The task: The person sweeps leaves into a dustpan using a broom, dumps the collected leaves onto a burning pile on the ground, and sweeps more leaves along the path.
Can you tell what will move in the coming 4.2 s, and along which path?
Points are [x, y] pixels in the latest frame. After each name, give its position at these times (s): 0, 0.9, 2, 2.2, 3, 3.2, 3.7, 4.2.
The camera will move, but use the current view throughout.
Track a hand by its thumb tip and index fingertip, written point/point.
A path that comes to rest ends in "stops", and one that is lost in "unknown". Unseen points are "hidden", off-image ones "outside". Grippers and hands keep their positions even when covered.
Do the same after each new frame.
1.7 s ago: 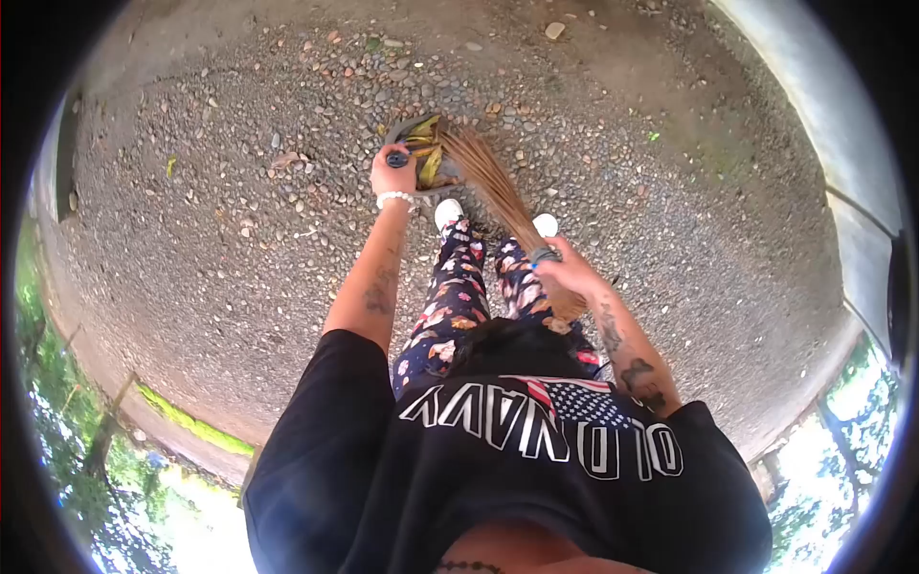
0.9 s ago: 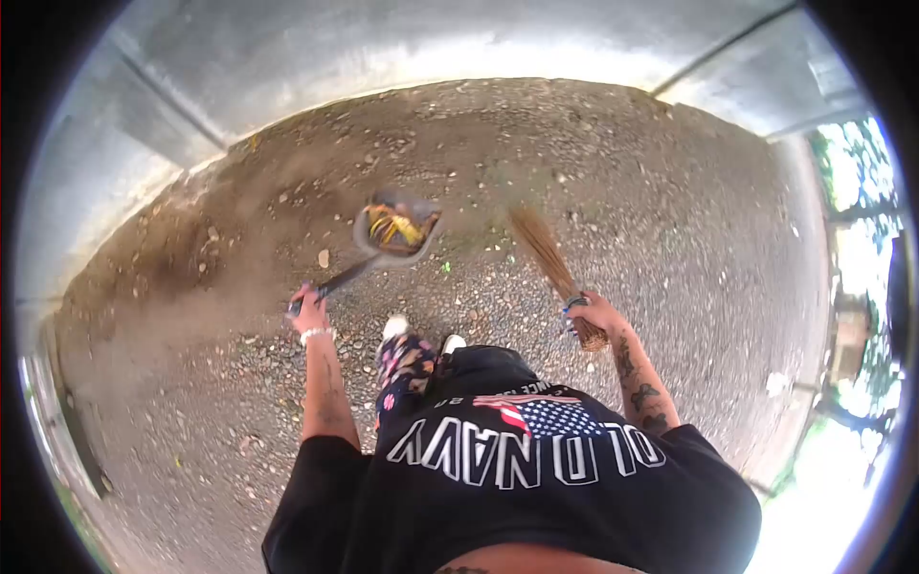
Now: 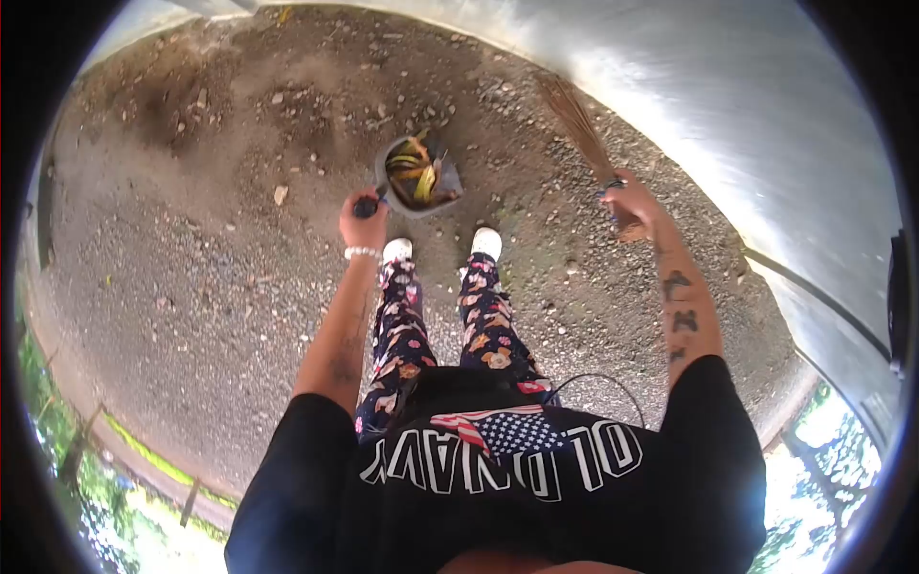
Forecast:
brown stick broom: [592, 152] [613, 261] [578, 407] [512, 361] [196, 113] [192, 90] [183, 60] [129, 102]
gray long-handled dustpan: [415, 177] [389, 202] [291, 349] [268, 374] [164, 289] [150, 287] [140, 246] [137, 225]
small yellow leaf: [283, 16] [283, 16] [283, 16] [283, 16] [283, 16] [283, 16] [275, 18] [180, 113]
left hand: [378, 201]/[371, 197] [304, 263]/[295, 263] [233, 387]/[234, 380] [239, 407]/[238, 405] [161, 383]/[168, 380] [152, 380]/[160, 374] [134, 331]/[138, 328] [128, 303]/[131, 303]
right hand: [614, 197]/[618, 175] [621, 303]/[620, 291] [586, 408]/[585, 391] [537, 384]/[531, 375] [205, 143]/[225, 99] [194, 112]/[217, 79] [183, 81]/[202, 52] [126, 99]/[128, 86]

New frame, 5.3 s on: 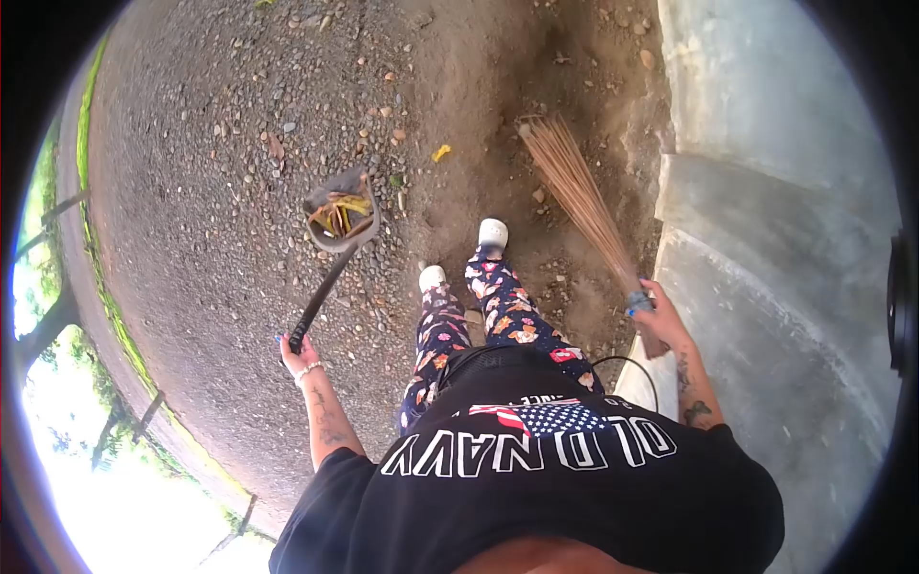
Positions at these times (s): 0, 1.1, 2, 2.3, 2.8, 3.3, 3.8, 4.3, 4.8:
brown stick broom: [596, 230] [374, 242] [210, 186] [209, 99] [214, 18] [177, 4] outside hidden hidden
gray long-handled dustpan: [342, 215] [300, 348] [183, 290] [163, 237] [159, 120] [159, 65] [159, 27] outside outside
small yellow leaf: [441, 152] [441, 152] [441, 152] [441, 152] outside outside outside stops
left hand: [279, 337]/[284, 335] [316, 438]/[323, 432] [204, 398]/[210, 390] [166, 357]/[174, 350] [114, 232]/[121, 230] [111, 133]/[111, 136] [127, 71]/[124, 75] [140, 36]/[136, 38] unknown
right hand: [631, 315]/[636, 286] [440, 277]/[442, 243] [222, 173]/[229, 177] [232, 114]/[248, 91] [218, 30]/[221, 40] [173, 5]/[176, 11] outside unknown

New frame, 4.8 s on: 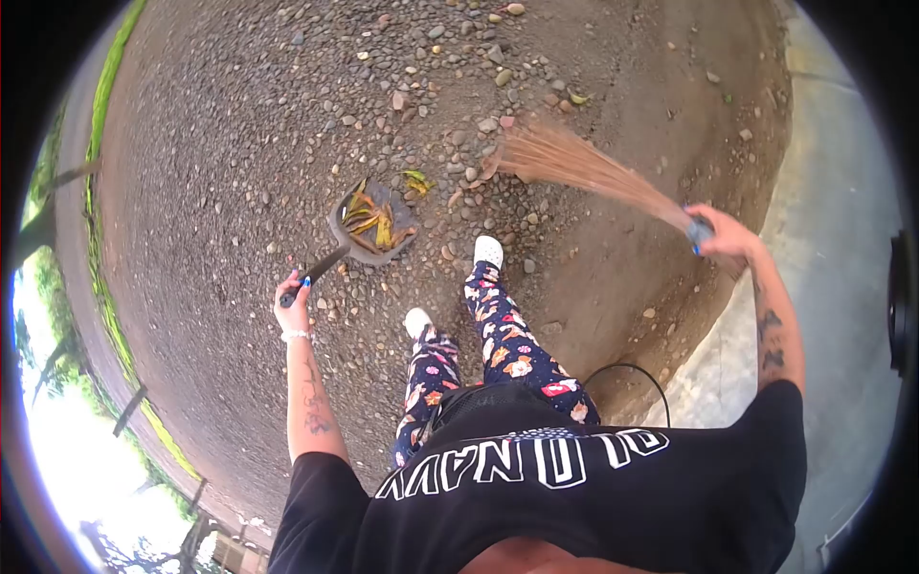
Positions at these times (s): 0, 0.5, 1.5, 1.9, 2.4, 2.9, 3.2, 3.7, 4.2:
brown stick broom: [617, 184] [531, 255] [608, 178] [467, 270] [408, 328] [374, 356] [415, 317] [414, 386] [278, 345]
gray long-handled dustpan: [370, 224] [362, 232] [367, 223] [348, 237] [315, 260] [310, 270] [318, 280] [302, 288] [213, 243]
curled yellow-green leaf: [416, 175] [416, 175] [416, 175] [392, 206] hidden hidden hidden hidden hidden
long dry brown leaf: [491, 162] [438, 192] [411, 225] hidden hidden hidden hidden hidden hidden
pale green leaf: [579, 99] [579, 99] [455, 172] [399, 199] [378, 283] [375, 296] [373, 304] [373, 304] [278, 219]
left hand: [307, 288]/[298, 284] [333, 255]/[322, 253] [334, 253]/[325, 251] [329, 253]/[321, 252] [312, 272]/[305, 269] [313, 281]/[307, 277] [302, 279]/[298, 276] [240, 317]/[232, 312] [168, 271]/[163, 265]
right hand: [702, 251]/[688, 211] [578, 317]/[580, 284] [652, 267]/[651, 229] [531, 351]/[534, 306] [456, 415]/[465, 377] [398, 412]/[412, 389] [429, 372]/[447, 342] [444, 454]/[456, 423] [291, 373]/[295, 371]

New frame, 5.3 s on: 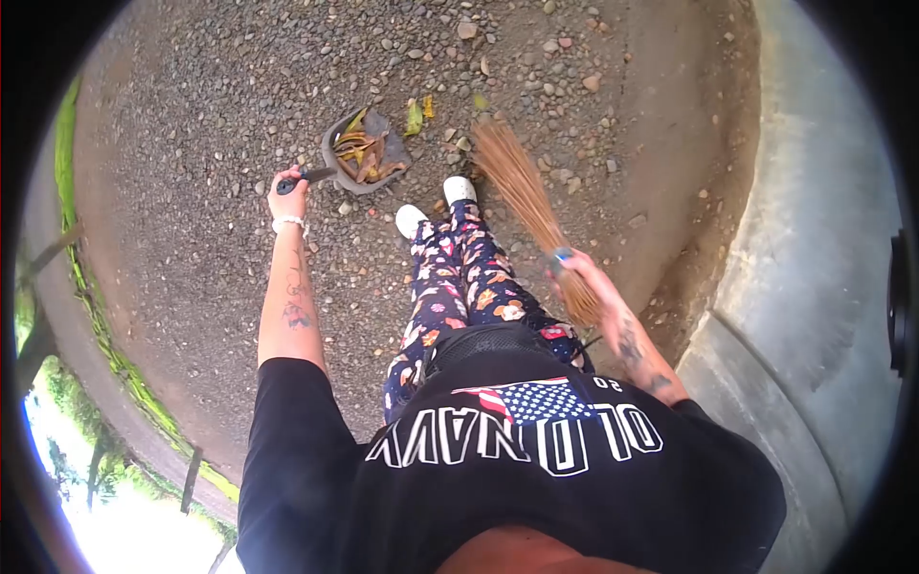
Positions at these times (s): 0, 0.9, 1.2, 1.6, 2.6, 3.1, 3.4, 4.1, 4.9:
brown stick broom: [534, 215] [515, 108] [463, 75] [437, 53] [485, 182] [484, 158] [454, 189] [372, 124] [417, 111]
gray long-handled dustpan: [363, 151] [344, 154] [336, 155] [327, 168] [326, 197] [306, 240] [306, 240] [306, 240] [307, 205]
left hand: [304, 181]/[298, 176] [312, 172]/[305, 168] [312, 172]/[305, 169] [303, 192]/[296, 191] [301, 252]/[276, 251] outside/[194, 495] outside/[289, 543] [359, 573]/[390, 545] [308, 229]/[294, 228]
right hand: [565, 263]/[559, 255] [537, 136]/[544, 121] [544, 98]/[527, 73] [503, 48]/[478, 32] [503, 216]/[514, 196] [496, 195]/[511, 173] [470, 212]/[476, 207] [431, 159]/[418, 119] [488, 139]/[477, 102]

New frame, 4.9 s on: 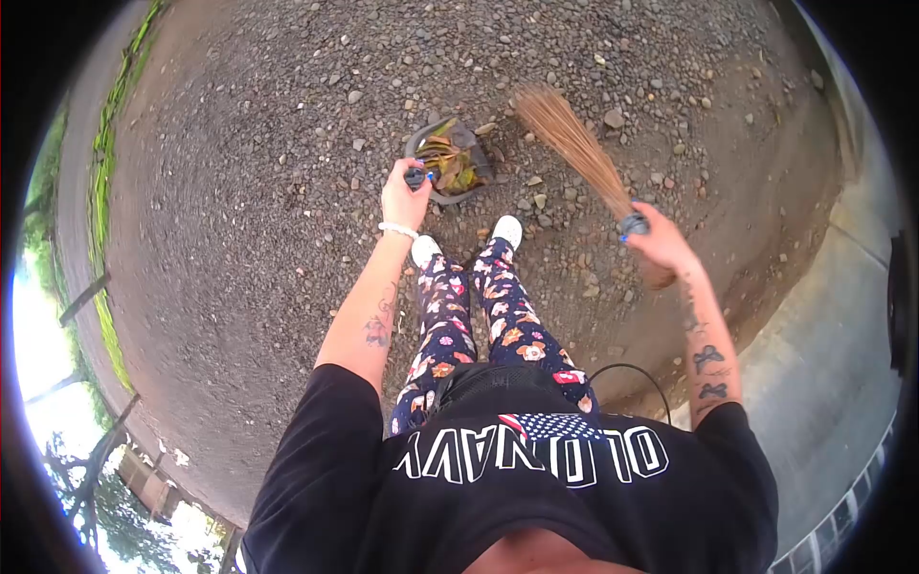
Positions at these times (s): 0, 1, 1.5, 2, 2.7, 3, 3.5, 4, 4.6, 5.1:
brown stick broom: [595, 175] [525, 246] [562, 262] [460, 255] [429, 174] [393, 250] [399, 253] [673, 365] [727, 325] [822, 222]
gray long-handled dustpan: [448, 161] [427, 171] [383, 193] [326, 209] [305, 252] [297, 263] [301, 266] [367, 260] [671, 7] outside
left hand: [428, 180]/[418, 168] [413, 177]/[409, 164] [313, 245]/[307, 234] [294, 218]/[289, 212] [284, 290]/[277, 285] [293, 288]/[287, 287] [289, 310]/[279, 304] [263, 309]/[246, 295] outside unknown
right hand: [629, 241]/[636, 207] [574, 330]/[577, 296] [555, 293]/[571, 281] [496, 322]/[507, 289] [470, 226]/[475, 182] [454, 287]/[452, 250] [444, 318]/[454, 270] [636, 429]/[647, 409] [737, 314]/[729, 314] [817, 246]/[815, 251]

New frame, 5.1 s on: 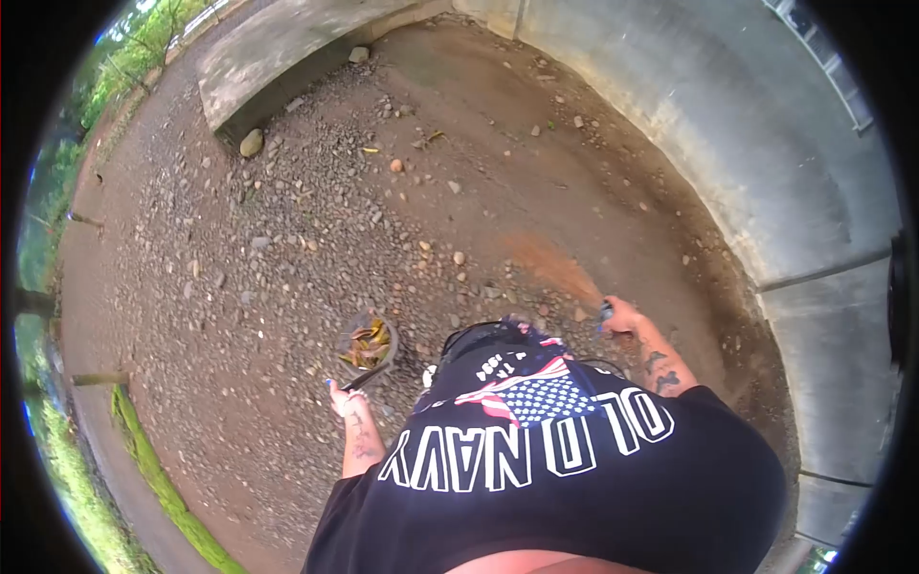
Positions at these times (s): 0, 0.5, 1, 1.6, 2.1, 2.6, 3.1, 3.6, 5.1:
brown stick broom: [577, 284] [598, 134] [507, 103] [411, 115] [355, 140] [358, 110] [350, 107] [333, 144] [265, 123]
gray long-handled dustpan: [368, 347] [384, 252] [376, 212] [345, 206] [312, 227] [294, 226] [278, 239] [269, 236] [252, 266]
narrow yellow leaf: [369, 149] [369, 149] [369, 149] [369, 149] [369, 149] [369, 149] [361, 147] [290, 236] [257, 231]
left hand: [328, 379]/[339, 389] [336, 299]/[353, 303] [333, 244]/[337, 252] [311, 244]/[316, 246] [302, 265]/[296, 272] [279, 264]/[275, 273] [253, 282]/[250, 280] [252, 270]/[247, 272] [247, 301]/[243, 304]
right hand: [602, 330]/[605, 299] [601, 148]/[609, 149] [529, 114]/[529, 109] [443, 118]/[443, 114] [369, 134]/[375, 140] [367, 105]/[372, 105] [365, 97]/[364, 96] [345, 130]/[347, 132] [278, 107]/[275, 107]

